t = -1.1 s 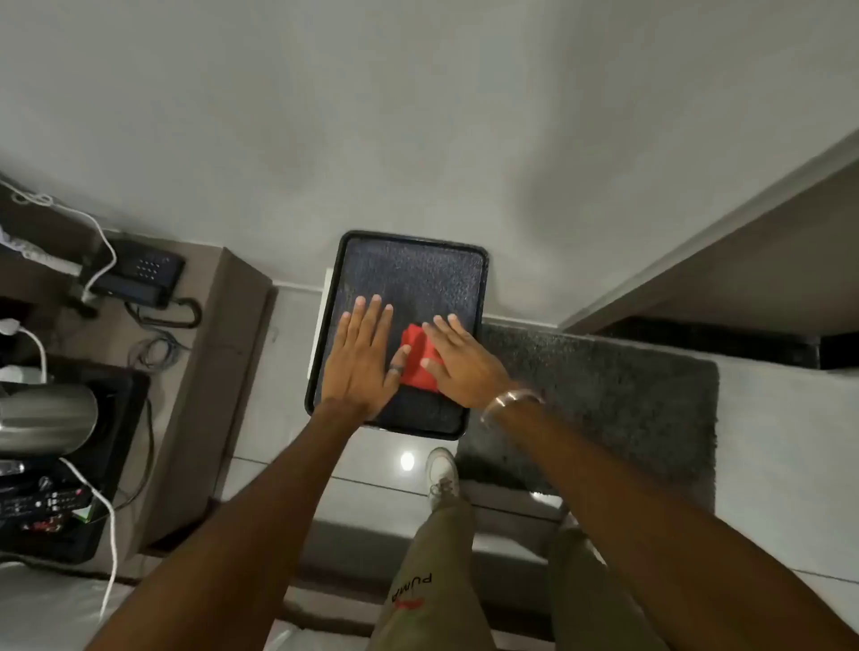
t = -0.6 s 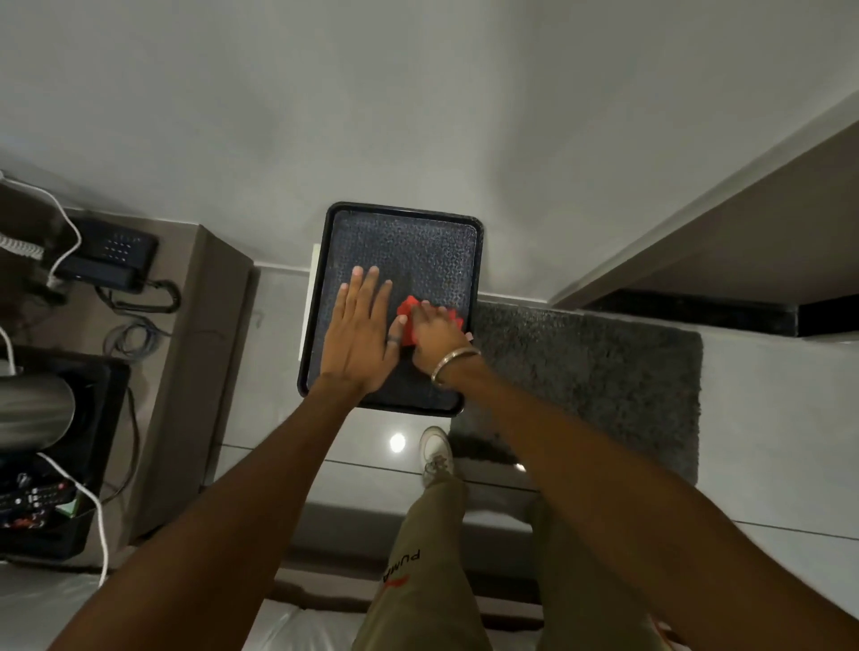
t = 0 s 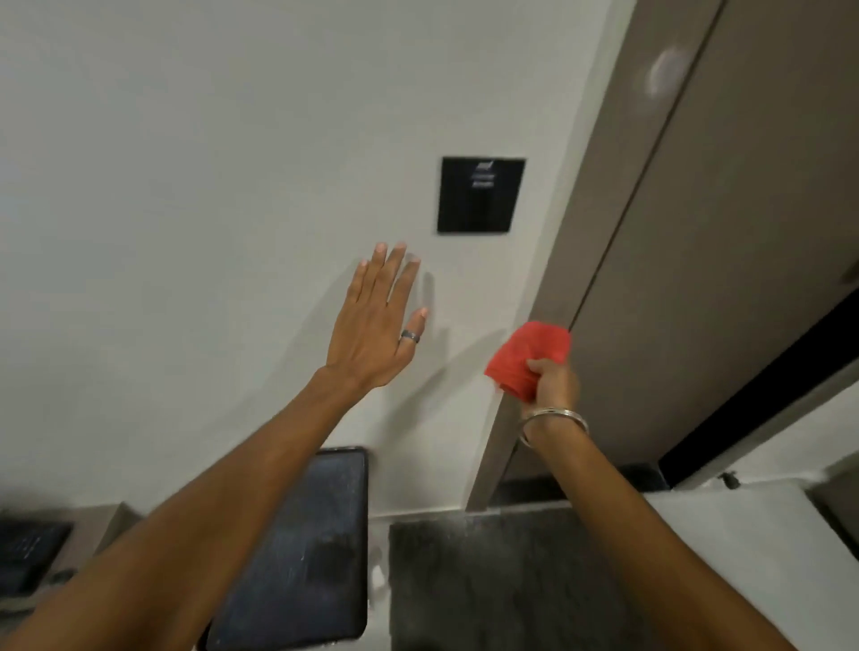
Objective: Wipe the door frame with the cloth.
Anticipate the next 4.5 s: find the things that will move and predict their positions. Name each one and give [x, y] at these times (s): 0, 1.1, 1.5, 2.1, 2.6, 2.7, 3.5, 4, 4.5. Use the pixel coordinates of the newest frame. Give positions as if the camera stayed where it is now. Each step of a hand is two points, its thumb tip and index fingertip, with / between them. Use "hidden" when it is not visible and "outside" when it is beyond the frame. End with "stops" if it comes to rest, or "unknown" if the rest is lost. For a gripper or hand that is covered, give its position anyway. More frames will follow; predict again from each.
red cloth: [528, 358] [668, 71] outside outside outside outside outside outside hidden
left hand: [425, 302]/[414, 249] outside outside outside outside outside outside outside unknown
right hand: [531, 362]/[538, 342] [603, 117]/[665, 27] [626, 20]/outside outside outside outside outside unknown

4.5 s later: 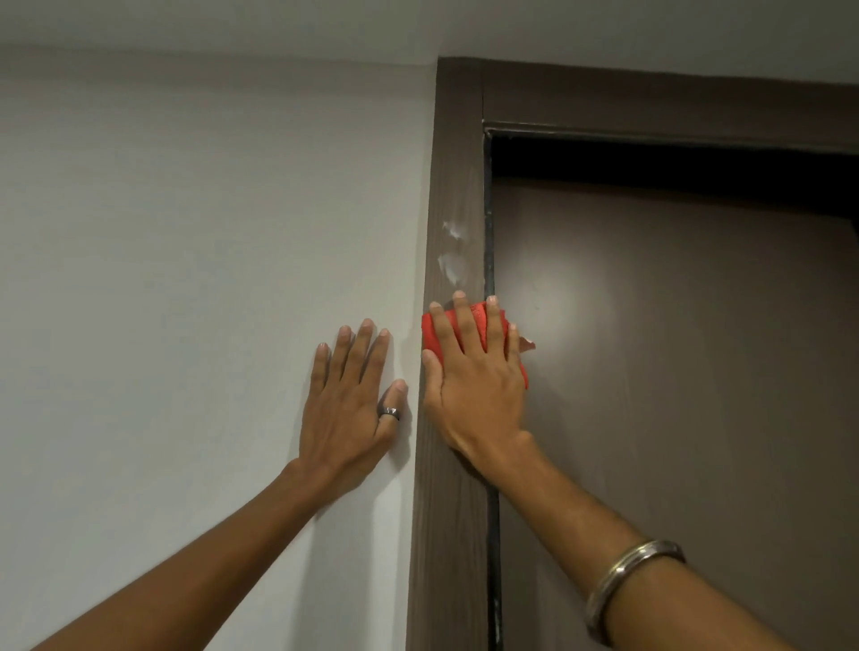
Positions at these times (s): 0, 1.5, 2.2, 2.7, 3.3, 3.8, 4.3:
red cloth: [470, 342] [461, 177] [460, 176] [460, 149] [462, 273] [458, 456] outside
left hand: [395, 387]/[379, 331] [398, 324]/[382, 271] [399, 325]/[381, 271] [399, 325]/[383, 273] [382, 398]/[362, 342] [381, 559]/[360, 493] outside/[350, 640]
right hand: [435, 350]/[448, 301] [433, 189]/[447, 154] [433, 183]/[445, 149] [435, 159]/[448, 128] [425, 280]/[447, 239] [413, 471]/[446, 417] outside

